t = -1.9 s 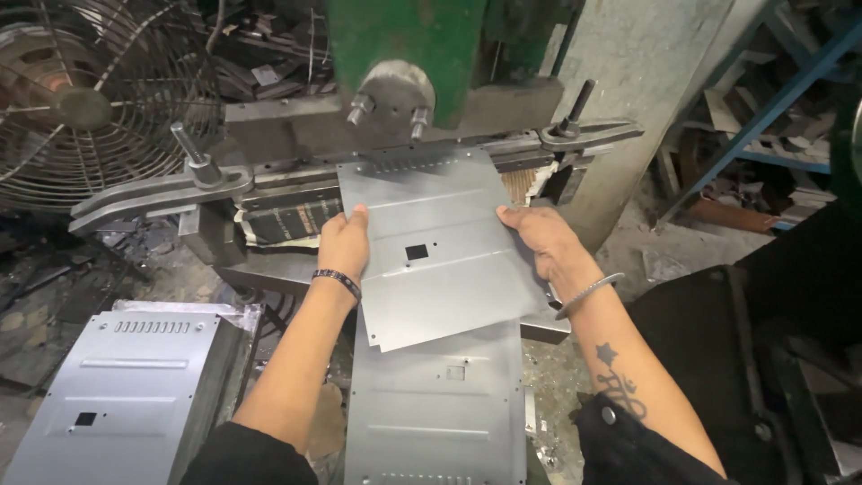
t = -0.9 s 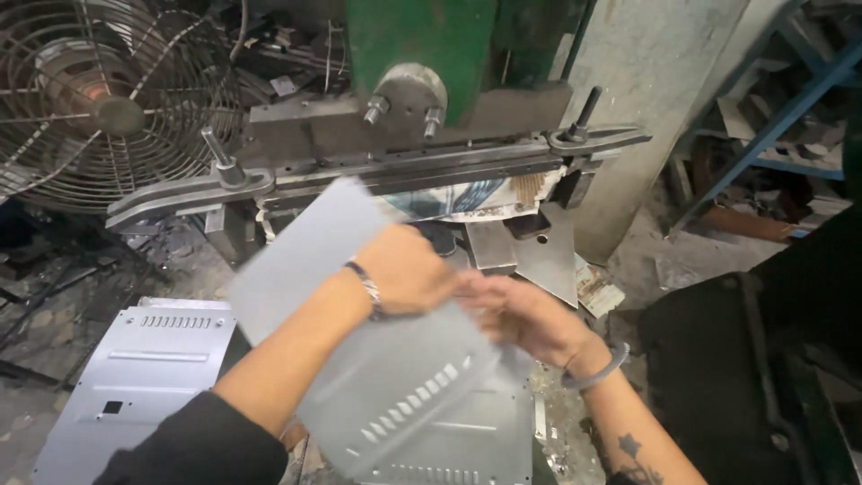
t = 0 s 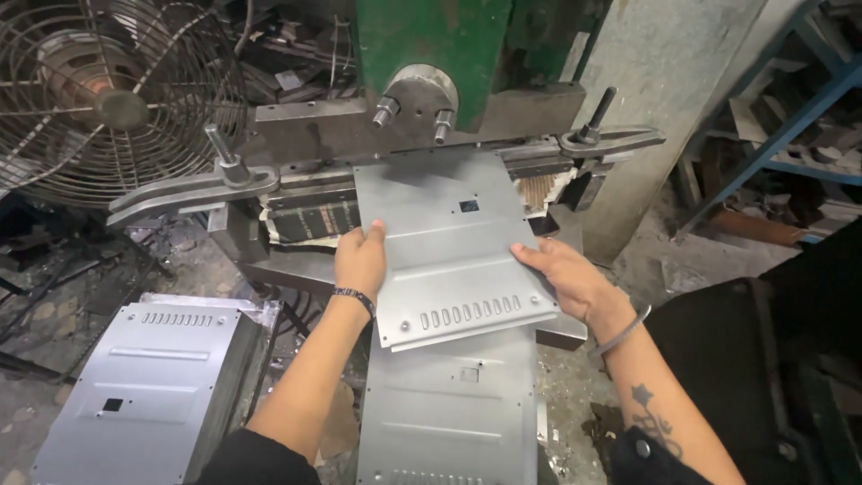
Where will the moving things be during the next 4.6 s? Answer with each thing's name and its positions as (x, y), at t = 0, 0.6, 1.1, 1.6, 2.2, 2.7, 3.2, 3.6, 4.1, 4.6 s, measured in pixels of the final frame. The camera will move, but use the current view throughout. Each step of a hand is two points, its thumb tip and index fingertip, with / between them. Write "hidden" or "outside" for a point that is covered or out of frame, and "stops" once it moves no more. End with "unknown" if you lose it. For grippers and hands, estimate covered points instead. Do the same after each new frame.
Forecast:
grey vented sheet-metal panel: (447, 245) (446, 243) (454, 245) (454, 334) (459, 385) stops
grey vented sheet-metal panel: (143, 385) (143, 385) (143, 385) (143, 385) (143, 385) (143, 385) (143, 385) (143, 385) (144, 405) (166, 400)
left hand: (378, 221)/(382, 245) (377, 219)/(383, 245) (381, 219)/(384, 231) (387, 319)/(357, 295) (399, 351)/(395, 349) (401, 354)/(392, 349) (157, 374)/(107, 378) (178, 463)/(131, 471) (193, 430)/(132, 447) (276, 425)/(218, 390)
right hand: (516, 244)/(504, 253) (517, 214)/(509, 221) (523, 214)/(515, 221) (512, 331)/(539, 314) (523, 373)/(523, 366) (521, 357)/(535, 348) (563, 360)/(567, 351) (527, 355)/(530, 341) (541, 362)/(542, 349) (473, 357)/(468, 346)

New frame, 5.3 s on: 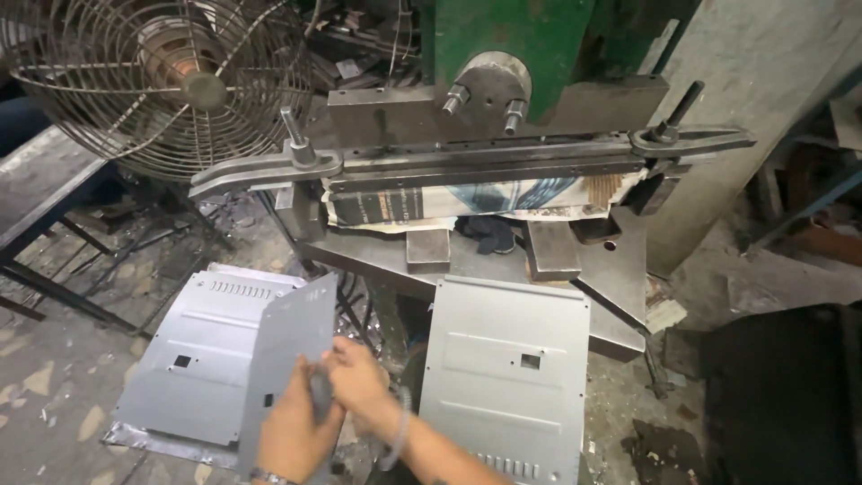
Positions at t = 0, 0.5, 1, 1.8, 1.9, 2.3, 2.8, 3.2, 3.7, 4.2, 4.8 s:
grey vented sheet-metal panel: (290, 370) (494, 253) (521, 240) (525, 241) (527, 242) (518, 243) (520, 242) (521, 251) (517, 244) (493, 265) (458, 317)
left hand: (334, 402)/(289, 354) (424, 243)/(437, 236) (450, 217)/(457, 218) (455, 213)/(462, 212) (457, 214)/(463, 212) (449, 214)/(457, 216) (451, 214)/(459, 217) (453, 217)/(458, 214) (451, 212)/(458, 212) (424, 209)/(427, 235) (525, 281)/(503, 264)
right hand: (324, 355)/(319, 355) (564, 228)/(553, 229) (581, 204)/(576, 208) (586, 205)/(583, 210) (587, 204)/(582, 211) (580, 205)/(580, 208) (581, 205)/(576, 211) (582, 201)/(581, 206) (578, 206)/(578, 210) (612, 242)/(565, 242) (497, 324)/(491, 315)

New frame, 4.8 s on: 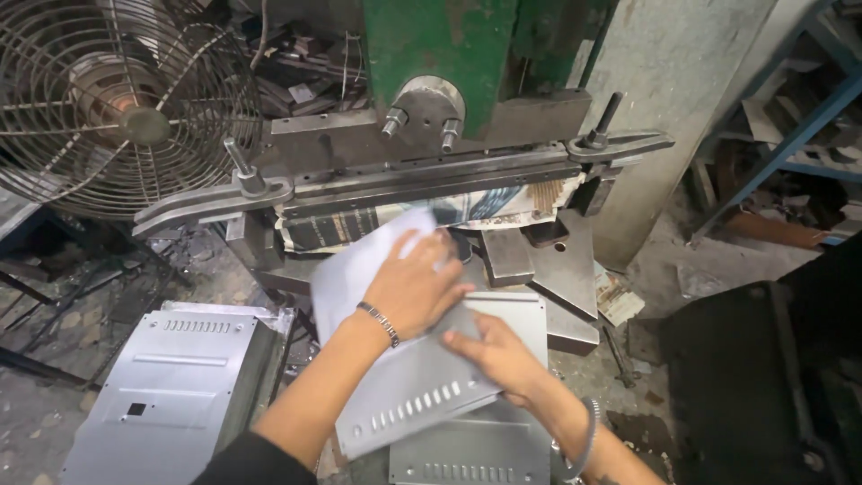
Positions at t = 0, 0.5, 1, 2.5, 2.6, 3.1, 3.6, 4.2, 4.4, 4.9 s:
grey vented sheet-metal panel: hidden (446, 250) (450, 249) (452, 279) (453, 305) (472, 401) (455, 396) stops
grey vented sheet-metal panel: (167, 392) (167, 392) (167, 392) (167, 392) (167, 392) (167, 392) (167, 392) (204, 434) (234, 412) (292, 381)
left hand: (468, 292)/(447, 277) (394, 233)/(403, 245) (390, 230)/(404, 242) (392, 262)/(398, 268) (394, 288)/(396, 288) (422, 373)/(398, 358) (339, 334)/(344, 332) (254, 452)/(215, 441) (266, 464)/(227, 444) (318, 444)/(264, 410)
right hand: (446, 337)/(442, 328) (528, 252)/(512, 255) (518, 231)/(508, 245) (520, 264)/(509, 266) (524, 296)/(514, 292) (522, 398)/(558, 373) (567, 367)/(583, 355) (576, 364)/(570, 353) (431, 367)/(416, 363) (347, 377)/(341, 367)

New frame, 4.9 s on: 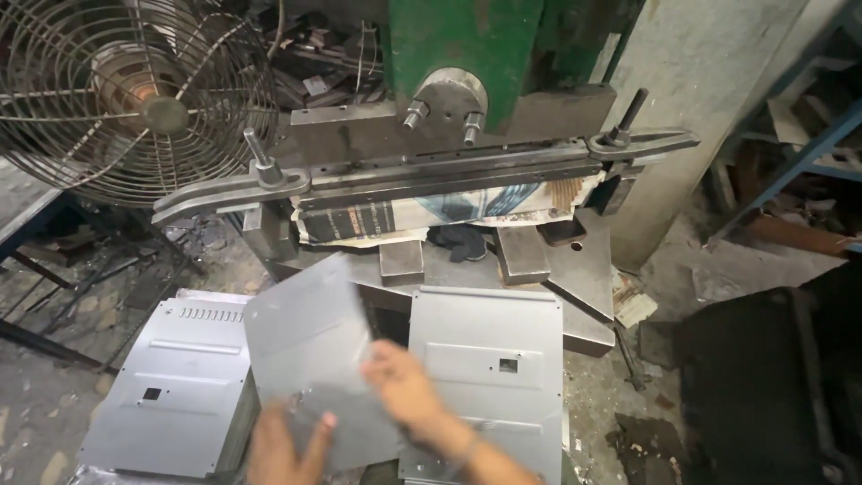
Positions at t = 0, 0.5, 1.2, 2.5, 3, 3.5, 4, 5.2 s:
grey vented sheet-metal panel: (321, 366) (485, 251) (488, 248) (477, 289) (421, 333) (480, 247) (481, 245) (477, 261)
left hand: (336, 430)/(285, 394) (414, 255)/(428, 249) (419, 242)/(435, 242) (391, 249)/(397, 280) (493, 308)/(463, 275) (421, 233)/(403, 238) (422, 231)/(411, 235) (423, 255)/(414, 252)
right hand: (368, 365)/(363, 356) (552, 232)/(542, 234) (553, 227)/(549, 228) (580, 285)/(546, 292) (476, 332)/(466, 315) (544, 245)/(529, 249) (544, 243)/(531, 249) (544, 270)/(534, 264)

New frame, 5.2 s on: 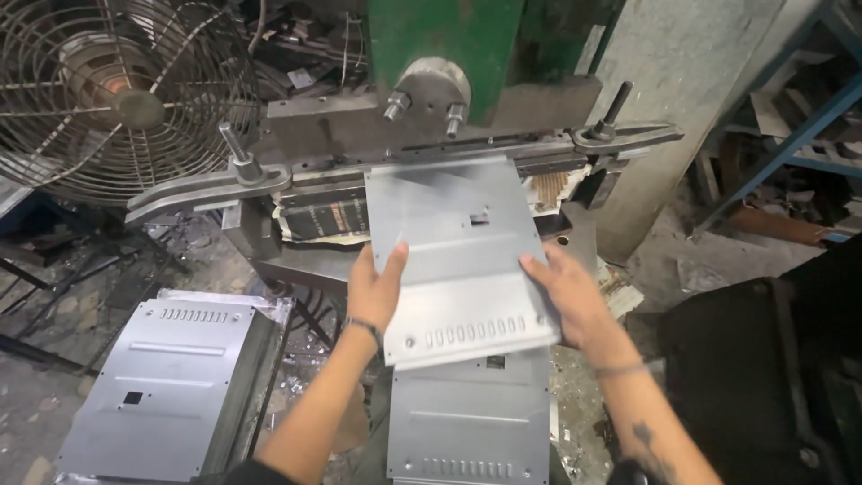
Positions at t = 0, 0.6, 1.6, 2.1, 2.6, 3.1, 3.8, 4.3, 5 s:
grey vented sheet-metal panel: (455, 256) (474, 383) stops
grey vented sheet-metal panel: (163, 381) (163, 381) (192, 410) (280, 395) (441, 256) (468, 239) (469, 237) (461, 233) (451, 289)
left hand: (403, 251)/(394, 248) (417, 373)/(397, 358) (221, 454)/(203, 449) (335, 460)/(306, 444) (368, 271)/(381, 273) (391, 242)/(405, 249) (392, 240)/(404, 249) (396, 248)/(404, 244) (369, 229)/(359, 269)
right hand: (525, 263)/(516, 257) (519, 391)/(564, 359) (548, 359)/(544, 343) (317, 408)/(313, 395) (519, 251)/(502, 243) (529, 225)/(519, 234) (528, 223)/(517, 235) (529, 227)/(520, 224) (632, 259)/(607, 256)

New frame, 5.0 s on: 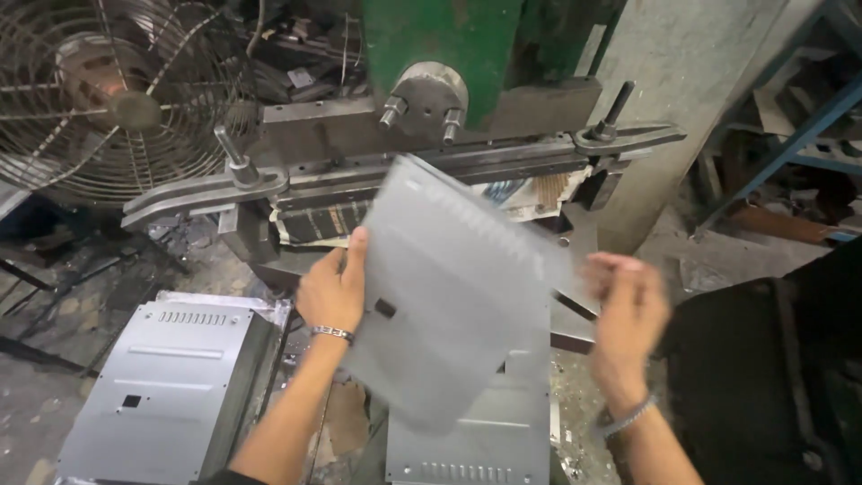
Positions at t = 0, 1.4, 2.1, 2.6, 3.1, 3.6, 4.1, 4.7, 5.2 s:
grey vented sheet-metal panel: (444, 296) (455, 243) (457, 245) (458, 244) (456, 247) (466, 394) stops
left hand: (362, 234)/(353, 273) (400, 227)/(397, 236) (400, 226)/(399, 233) (402, 229)/(399, 237) (399, 232)/(397, 234) (422, 378)/(380, 345) (423, 359)/(391, 339) (205, 341)/(162, 341) (184, 418)/(118, 428)
right hand: (627, 262)/(603, 259) (526, 239)/(519, 249) (527, 240)/(519, 251) (528, 239)/(518, 248) (524, 246)/(515, 248) (499, 414)/(556, 380) (503, 398)/(557, 367) (565, 381)/(604, 360) (513, 364)/(536, 331)

